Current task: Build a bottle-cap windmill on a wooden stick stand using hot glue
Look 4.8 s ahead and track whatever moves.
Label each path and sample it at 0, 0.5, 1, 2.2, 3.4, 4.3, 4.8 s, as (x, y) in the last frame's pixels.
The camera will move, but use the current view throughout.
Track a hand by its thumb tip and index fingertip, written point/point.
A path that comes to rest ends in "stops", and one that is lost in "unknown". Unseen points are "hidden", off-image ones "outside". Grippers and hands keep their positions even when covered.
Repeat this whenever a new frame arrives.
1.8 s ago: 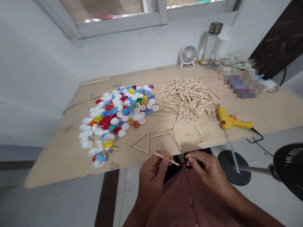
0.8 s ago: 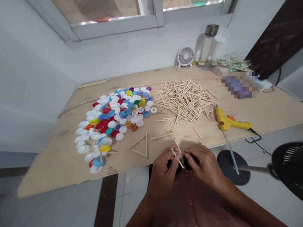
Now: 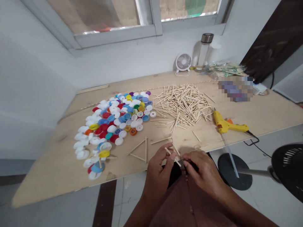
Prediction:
yellow hot glue gun: (224, 125) (224, 125) (224, 125) (224, 125) (224, 125) (224, 124) (241, 122)
short wooden stick: (173, 156) (176, 155) (175, 149) (176, 146) (163, 150) (165, 154) (165, 153)
wooden stick triangle with attached crossbar: (172, 142) (172, 142) (171, 138) stops
left hand: (175, 154)/(178, 157) (178, 153)/(182, 153) (177, 148)/(181, 150) (178, 144)/(183, 146) (167, 150)/(170, 152) (162, 158)/(166, 155) (162, 158)/(166, 155)
right hand: (186, 163)/(181, 161) (181, 156)/(182, 158) (180, 151)/(181, 155) (180, 148)/(180, 152) (183, 146)/(182, 149) (229, 129)/(223, 118) (230, 128)/(230, 124)

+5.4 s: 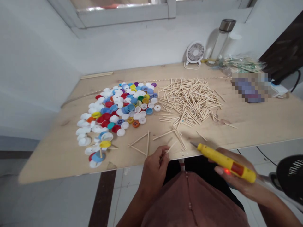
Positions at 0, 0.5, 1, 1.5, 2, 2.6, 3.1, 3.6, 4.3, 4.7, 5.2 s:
yellow hot glue gun: (226, 165) (202, 166) (202, 166) (201, 166) (200, 167) (203, 167) (202, 167) (202, 166) (219, 174) (269, 143) (241, 131)
right hand: (216, 166)/(212, 161) (195, 169)/(201, 174) (194, 168)/(203, 173) (194, 168)/(202, 173) (193, 168)/(203, 175) (194, 168)/(204, 174) (194, 168)/(203, 175) (194, 167)/(202, 173) (202, 178)/(205, 179) (241, 142)/(243, 138) (242, 138)/(238, 130)

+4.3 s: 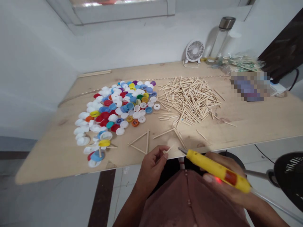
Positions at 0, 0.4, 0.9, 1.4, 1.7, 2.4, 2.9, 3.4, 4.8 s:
yellow hot glue gun: (219, 172) (268, 141) (240, 130) (236, 129) stops
short wooden stick: (166, 152) (167, 150) (167, 149) (167, 147) (170, 144) (174, 146) (176, 145) (176, 146) (176, 151)
left hand: (169, 154)/(170, 151) (168, 152)/(168, 149) (168, 152)/(168, 149) (166, 150)/(169, 146) (166, 150)/(171, 145) (170, 148)/(174, 148) (173, 148)/(176, 147) (173, 148)/(177, 149) (179, 155)/(183, 147)
right hand: (202, 176)/(205, 177) (240, 141)/(243, 136) (241, 136)/(237, 128) (243, 135)/(239, 125) (202, 146)/(198, 142) (184, 143)/(184, 145) stops

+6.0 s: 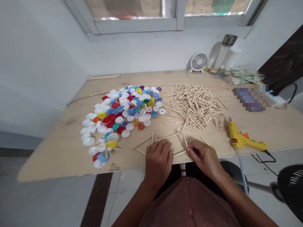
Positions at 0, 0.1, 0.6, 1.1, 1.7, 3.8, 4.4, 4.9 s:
yellow hot glue gun: (240, 139) (240, 139) (240, 139) (240, 139) (240, 139) (226, 159) (193, 166) (172, 163)
left hand: (171, 150)/(173, 146) (171, 149)/(173, 146) (156, 150)/(159, 145) (147, 154)/(149, 151) (163, 156)/(166, 154) (134, 154)/(136, 153) (132, 157)/(134, 158) (133, 153)/(138, 153)
right hand: (188, 148)/(188, 153) (188, 148)/(188, 152) (186, 147)/(185, 150) (192, 149)/(190, 151) (220, 151)/(217, 152) (214, 159)/(211, 156) (184, 170)/(184, 171) (169, 167)/(169, 168)

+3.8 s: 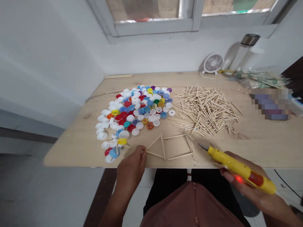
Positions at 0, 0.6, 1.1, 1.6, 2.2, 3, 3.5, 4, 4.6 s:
yellow hot glue gun: (242, 172) (202, 174) (180, 168) (178, 166) (177, 166) (174, 164) stops
wooden stick triangle: (157, 148) (156, 153) (151, 152) (151, 151) stops
left hand: (143, 153)/(144, 153) (141, 156)/(143, 157) (142, 153)/(147, 153) (147, 152)/(152, 155) (146, 155)/(153, 151) (147, 158)/(155, 155) stops
right hand: (228, 170)/(224, 167) (194, 178)/(193, 178) (177, 172)/(177, 172) (176, 171)/(175, 169) (177, 169)/(176, 170) (175, 166)/(178, 170) stops

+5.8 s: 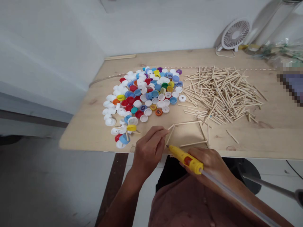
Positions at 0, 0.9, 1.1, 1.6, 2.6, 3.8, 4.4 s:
yellow hot glue gun: (186, 160) (184, 160) (184, 160) (184, 160) hidden (295, 134) (295, 134)

